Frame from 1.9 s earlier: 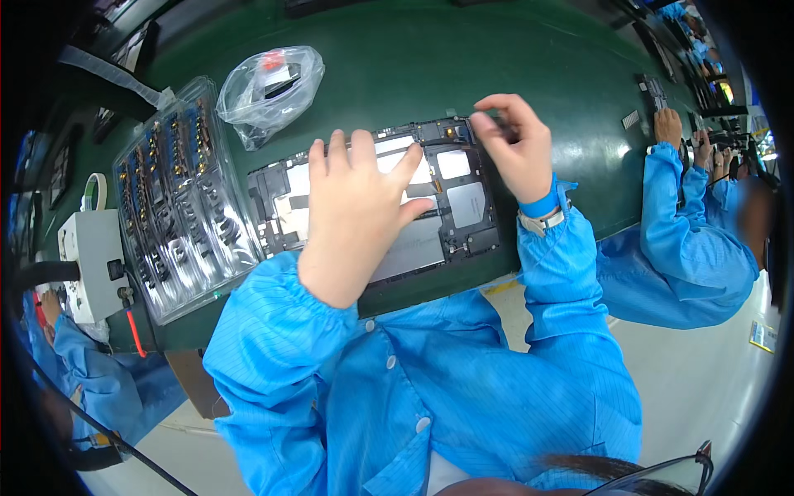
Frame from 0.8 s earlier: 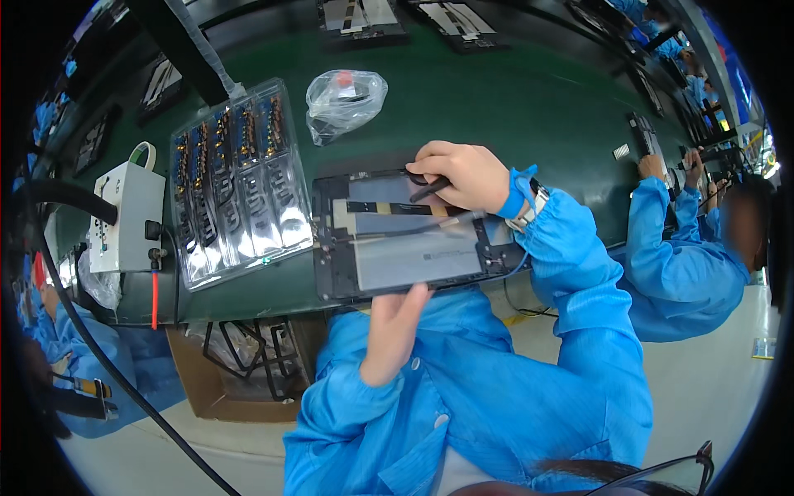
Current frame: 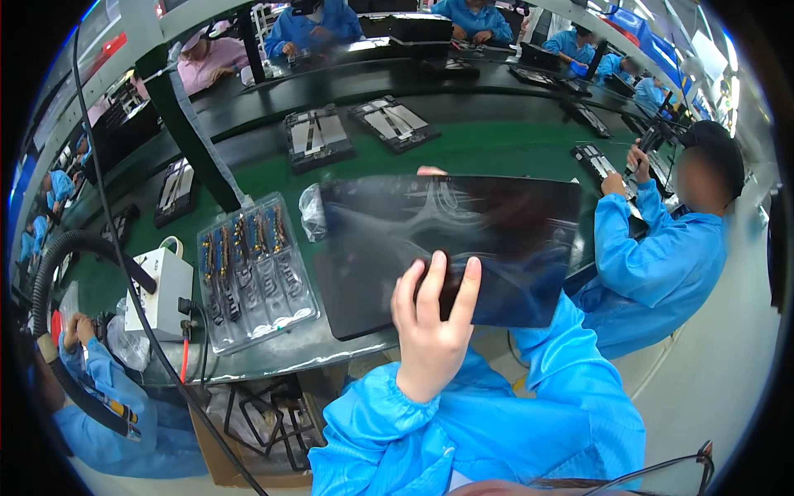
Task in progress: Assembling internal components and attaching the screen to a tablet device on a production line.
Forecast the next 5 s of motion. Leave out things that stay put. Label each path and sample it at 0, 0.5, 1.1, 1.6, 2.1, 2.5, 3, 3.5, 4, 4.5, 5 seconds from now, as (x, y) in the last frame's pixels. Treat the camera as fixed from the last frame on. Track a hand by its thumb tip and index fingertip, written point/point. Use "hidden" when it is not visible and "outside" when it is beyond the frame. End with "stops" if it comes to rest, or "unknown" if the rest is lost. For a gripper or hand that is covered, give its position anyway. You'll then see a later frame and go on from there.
tablet screen assembly with exposed silver back: (447, 254) (373, 275) (412, 250) (466, 140) (462, 123) (443, 110) (406, 120) stops
tablet screen assembly with exposed silver back: (318, 136) (318, 136) (318, 136) (318, 136) (318, 136) (318, 136) (256, 138) (274, 96) (415, 206) (392, 276) (396, 275)
black tweezers: (398, 256) (396, 254) (438, 311) hidden hidden hidden (299, 173) (355, 201) (477, 266) (488, 273) (496, 278)
left hand: (453, 302)/(476, 263) (402, 298)/(403, 284) (393, 330)/(372, 300) (447, 321)/(451, 287) (448, 327)/(451, 296) (451, 326)/(453, 295) (460, 326)/(454, 299) (462, 322)/(459, 295) (422, 338)/(395, 300) (371, 370)/(340, 341) (376, 338)/(330, 303)
right hand: (447, 170)/(434, 140) (407, 246)/(385, 228) (443, 301)/(428, 271) (490, 166)/(482, 150) (491, 148)/(478, 132) (452, 134)/(447, 125) (303, 168)/(288, 153) (320, 84)/(308, 79) (489, 232)/(469, 211) (412, 357)/(390, 344) (482, 277)/(484, 262)

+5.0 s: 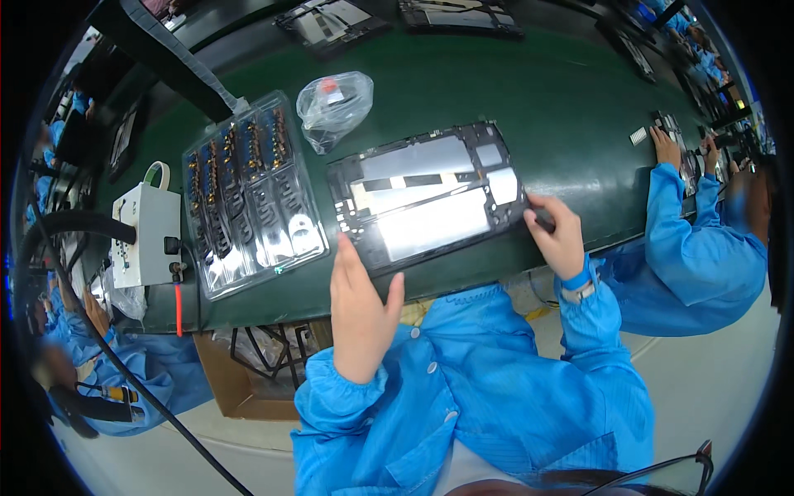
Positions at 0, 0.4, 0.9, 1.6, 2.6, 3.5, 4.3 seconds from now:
black tweezers: (542, 218) (552, 300) (528, 413) (384, 104) (422, 86) (535, 252) (388, 275)
clear plastic parts bag with red sticker: (334, 109) (334, 109) (334, 111) (352, 125) (343, 117) stops
left hand: (397, 277)/(343, 234) (383, 294)/(351, 236) (358, 137)/(349, 120) (391, 166)/(379, 143) (351, 140)/(330, 111) (422, 282)/(427, 257) (299, 328)/(285, 293)
right hand: (527, 214)/(530, 196) (545, 242)/(541, 235) (478, 378)/(507, 415) (366, 120)/(359, 106) (403, 91)/(387, 89) (513, 278)/(486, 234) (354, 306)/(338, 288)

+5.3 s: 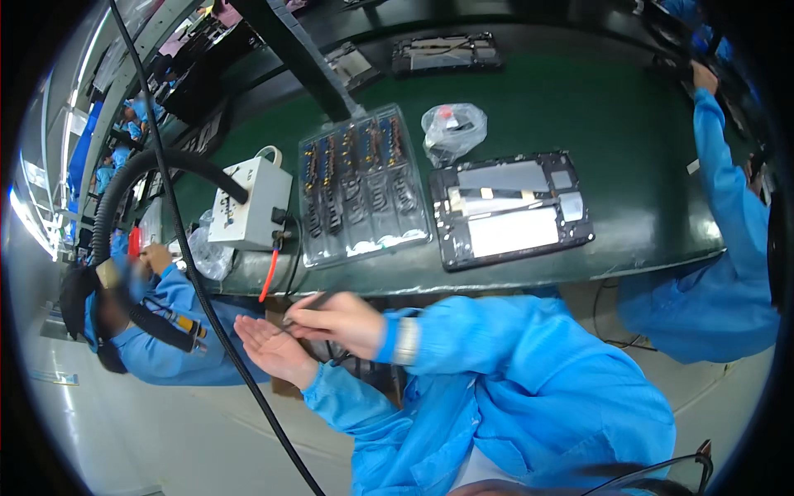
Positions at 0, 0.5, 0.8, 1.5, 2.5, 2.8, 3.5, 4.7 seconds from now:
black tweezers: (310, 308) (547, 133) (537, 145) (540, 151) (539, 154) (557, 137) (633, 235) (519, 217)
left hand: (244, 339)/(239, 317) (499, 181)/(497, 158) (499, 184)/(495, 158) (499, 191)/(495, 151) unknown
right hand: (299, 311)/(291, 310) (528, 147)/(521, 142) (523, 156)/(515, 153) (524, 161)/(517, 153) (525, 164)/(516, 154) (534, 149)/(527, 146) (603, 219)/(603, 211) (486, 227)/(466, 232)

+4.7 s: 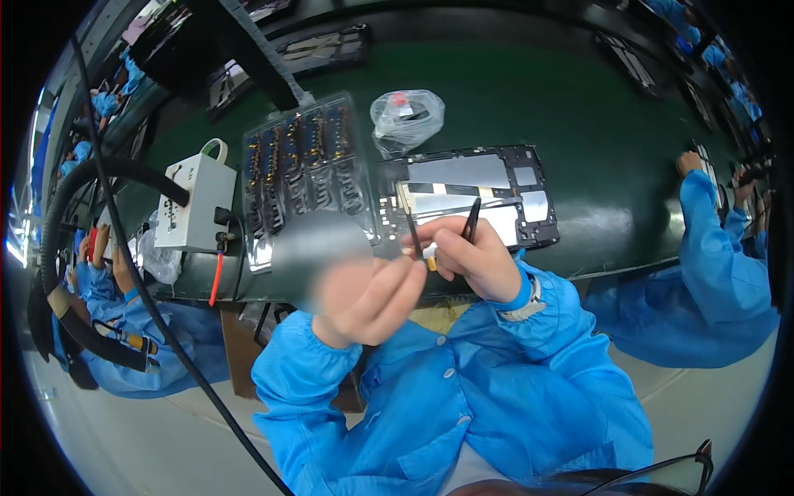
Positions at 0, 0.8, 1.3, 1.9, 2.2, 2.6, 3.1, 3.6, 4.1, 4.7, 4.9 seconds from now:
black tweezers: (471, 223) (471, 284) (474, 286) (465, 300) (472, 313) (489, 302) (496, 317) (506, 307) (525, 297) (485, 169) (474, 188)
black flex cable with blue and gold end: (414, 236) (445, 247) (425, 250) (410, 259) (421, 281) (433, 287) (434, 277) (440, 281) (456, 278) (468, 152) (459, 156)
left hand: (396, 271)/(410, 261) (428, 251)/(436, 239) (268, 301)/(266, 293) (299, 307)/(284, 288) (392, 276)/(385, 255) (422, 285)/(427, 275) (423, 278)/(421, 268) (316, 250)/(314, 244) (324, 262)/(322, 247) (458, 167)/(446, 144) (459, 172)/(449, 145)
right hand: (433, 236)/(411, 239) (447, 262)/(443, 240) (451, 291)/(434, 265) (432, 302)/(419, 278) (441, 320)/(428, 294) (434, 303)/(434, 279) (439, 295)/(442, 279) (444, 298)/(441, 284) (468, 282)/(467, 268) (491, 154)/(483, 143) (482, 171)/(469, 156)

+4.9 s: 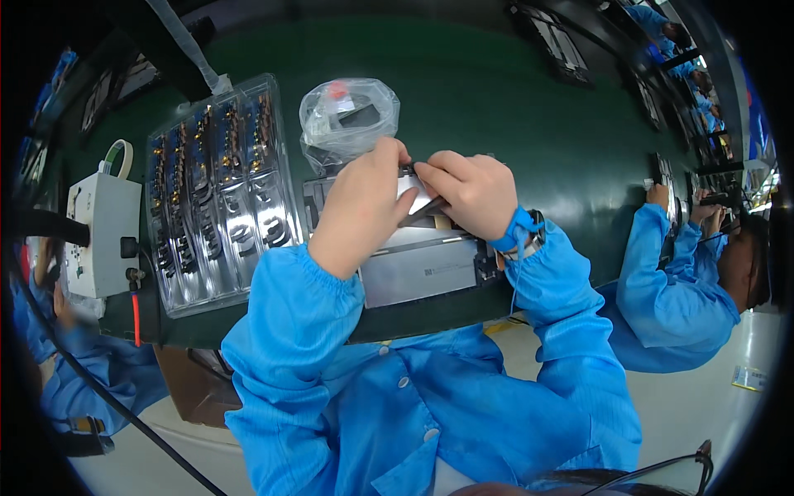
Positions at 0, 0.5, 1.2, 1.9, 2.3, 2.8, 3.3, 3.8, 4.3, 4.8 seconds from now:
tablet screen assembly with exposed silver back: (407, 236) (407, 236) (407, 236) (407, 236) (407, 236) (407, 236) (407, 236) (403, 234) (416, 260) (549, 279)
black tweezers: (424, 210) (444, 224) (553, 178) (536, 175) (525, 177) (508, 170) (551, 167) (426, 197) (427, 190) hidden
black flex cable with blue and gold end: (409, 169) (426, 173) (456, 187) (450, 191) (448, 190) (447, 180) (444, 175) stops
left hand: (407, 190)/(399, 156) (400, 191)/(415, 153) (382, 209)/(415, 174) (387, 209)/(407, 187) (397, 205)/(405, 191) (413, 209)/(417, 200) (389, 218)/(409, 189) (414, 337)/(421, 294) (440, 304)/(435, 278) (513, 334)/(579, 311)
right hand: (435, 188)/(421, 170) (455, 194)/(444, 166) (507, 178)/(509, 159) (497, 182)/(500, 169) (494, 182)/(497, 167) (489, 177)/(492, 161) (518, 159)/(515, 142) (440, 182)/(410, 163) (445, 194)/(419, 183) (544, 171)/(544, 130)

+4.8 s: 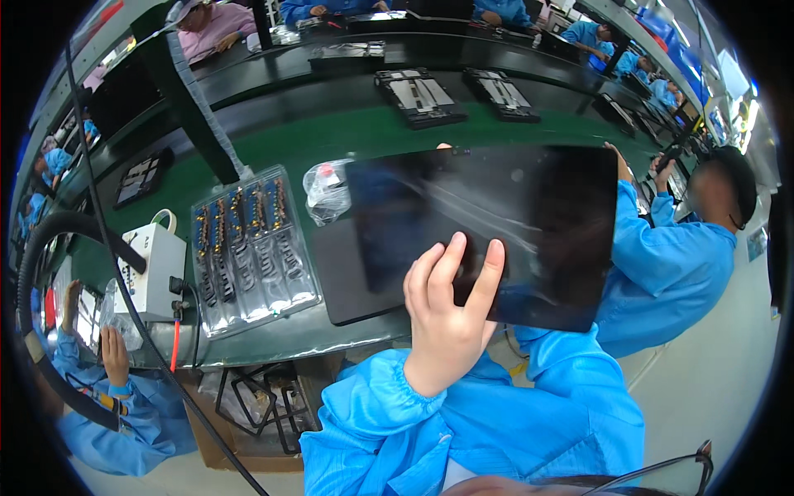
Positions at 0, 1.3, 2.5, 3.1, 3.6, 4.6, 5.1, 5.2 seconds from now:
tablet screen assembly with exposed silver back: (469, 236) (397, 261) (402, 263) (404, 268) stops
black tweezers: hidden (487, 241) (437, 236) (411, 243) (512, 241) (401, 210) (426, 218) (430, 218)
left hand: (476, 302)/(496, 247) (343, 341)/(330, 316) (402, 265)/(405, 250) (401, 267)/(404, 252) (359, 343)/(363, 328) (385, 240)/(378, 219) (400, 238)/(384, 231) (400, 238)/(385, 230)
right hand: (460, 181)/(445, 153) (477, 246)/(478, 229) (434, 227)/(410, 213) (433, 231)/(406, 216) (497, 237)/(484, 226) (399, 220)/(396, 208) (414, 228)/(408, 221) (416, 229)/(410, 222)

